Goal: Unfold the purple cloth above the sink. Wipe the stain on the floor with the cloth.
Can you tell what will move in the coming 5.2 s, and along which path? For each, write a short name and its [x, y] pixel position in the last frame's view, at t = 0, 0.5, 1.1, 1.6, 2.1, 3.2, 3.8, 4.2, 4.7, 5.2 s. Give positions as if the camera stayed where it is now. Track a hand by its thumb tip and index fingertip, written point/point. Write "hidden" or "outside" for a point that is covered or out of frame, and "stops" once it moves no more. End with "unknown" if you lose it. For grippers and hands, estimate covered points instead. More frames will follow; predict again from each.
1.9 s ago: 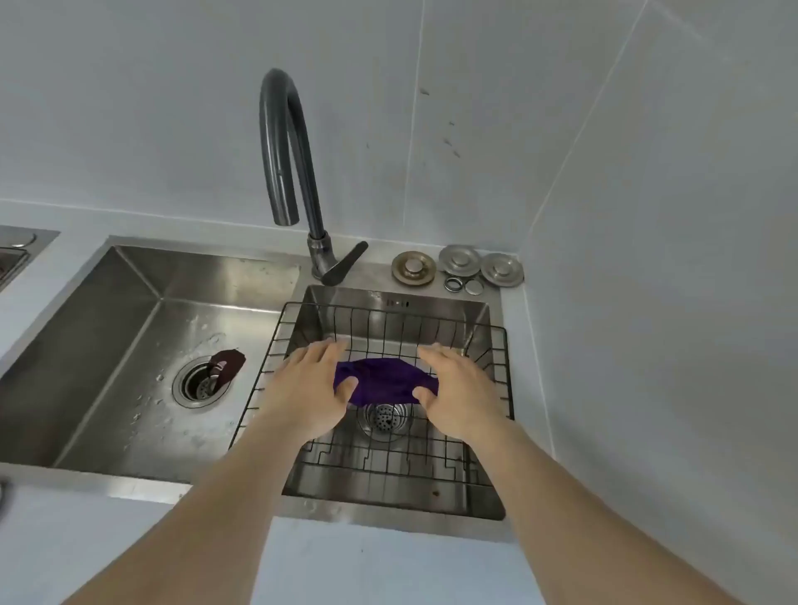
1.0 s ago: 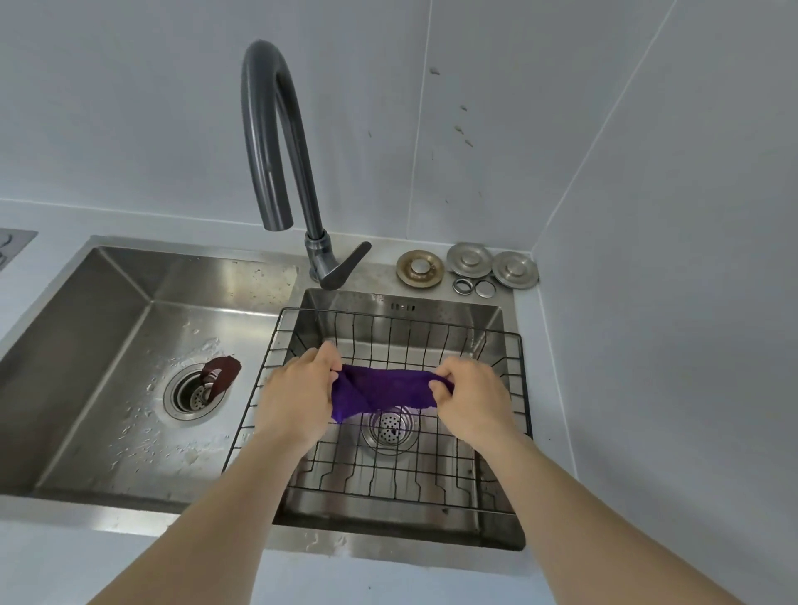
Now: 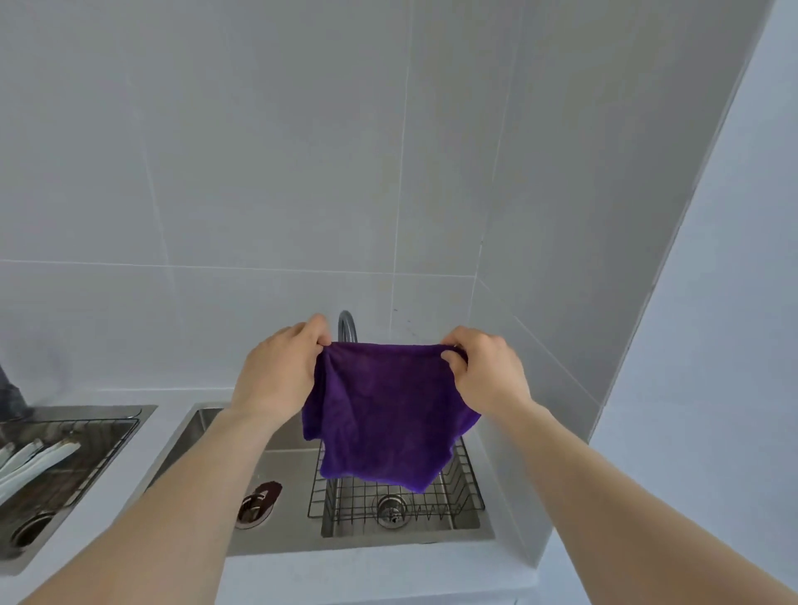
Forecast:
purple cloth: [389, 410] [430, 454] outside outside outside outside outside outside outside outside
left hand: [312, 344]/[319, 348] [336, 389]/[343, 400] outside outside outside outside outside outside outside outside
right hand: [452, 351]/[444, 349] [510, 395]/[492, 392] outside outside outside outside outside outside outside outside

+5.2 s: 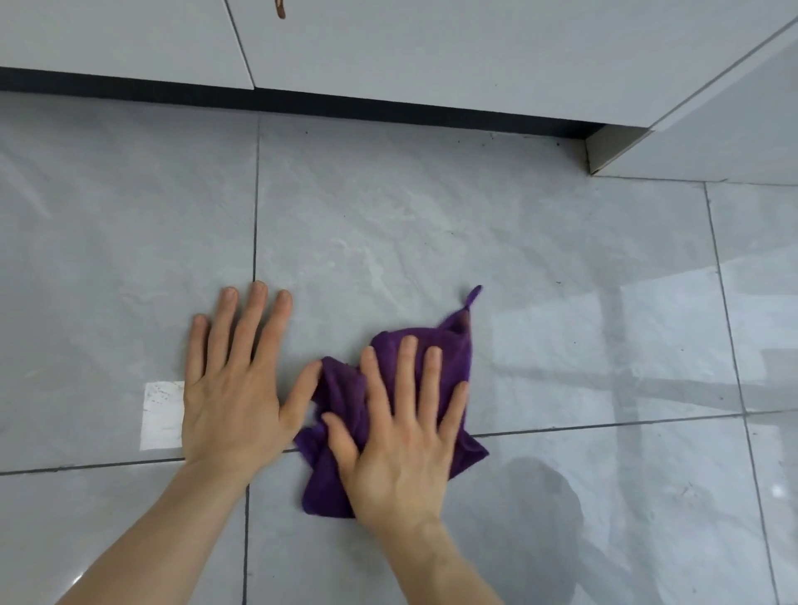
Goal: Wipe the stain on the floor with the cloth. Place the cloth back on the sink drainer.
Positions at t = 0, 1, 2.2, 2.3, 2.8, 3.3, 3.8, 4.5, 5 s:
purple cloth: [391, 412] [567, 350] [418, 332] [415, 327] [415, 415] [422, 439] [427, 479] outside hidden
left hand: [306, 363]/[274, 296] [307, 360]/[275, 295] [308, 359]/[276, 296] [307, 356]/[276, 294] [316, 370]/[287, 303] [408, 502]/[408, 405] [364, 526]/[366, 505] outside unknown
right hand: [334, 409]/[373, 353] [535, 320]/[597, 301] [371, 320]/[411, 273] [366, 312]/[406, 266] [365, 415]/[397, 359] [412, 484]/[431, 380] [477, 509]/[450, 483] outside unknown

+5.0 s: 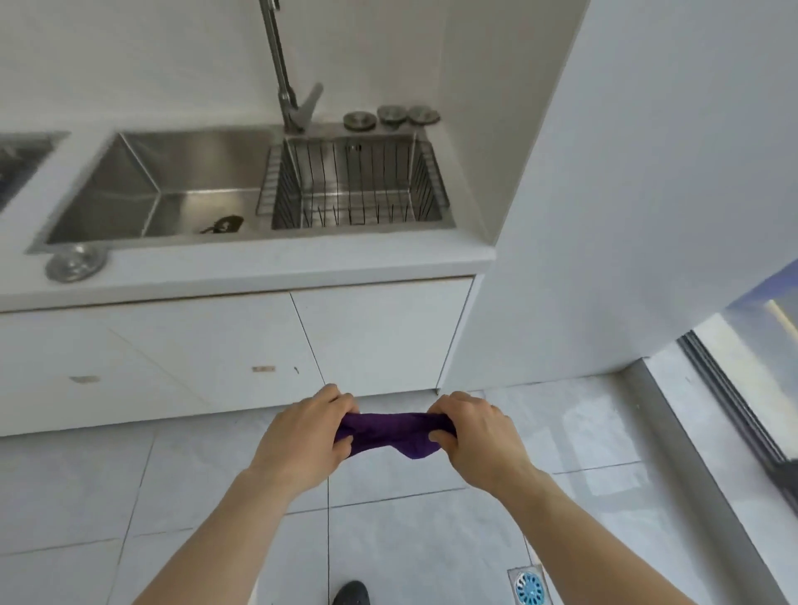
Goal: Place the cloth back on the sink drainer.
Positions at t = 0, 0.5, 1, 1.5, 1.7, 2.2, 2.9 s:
purple cloth: [395, 432] [366, 219] [310, 61] [326, 38] [337, 48] [353, 114] [357, 165]
left hand: [351, 430]/[357, 413] [284, 209]/[297, 191] [226, 43]/[237, 28] [276, 28]/[282, 10] [301, 46]/[304, 31] [326, 114]/[327, 100] [339, 184]/[344, 167]
right hand: [438, 425]/[429, 414] [447, 207]/[428, 195] [397, 44]/[379, 35] [383, 22]/[373, 13] [382, 38]/[374, 31] [381, 112]/[378, 109] [375, 179]/[369, 162]

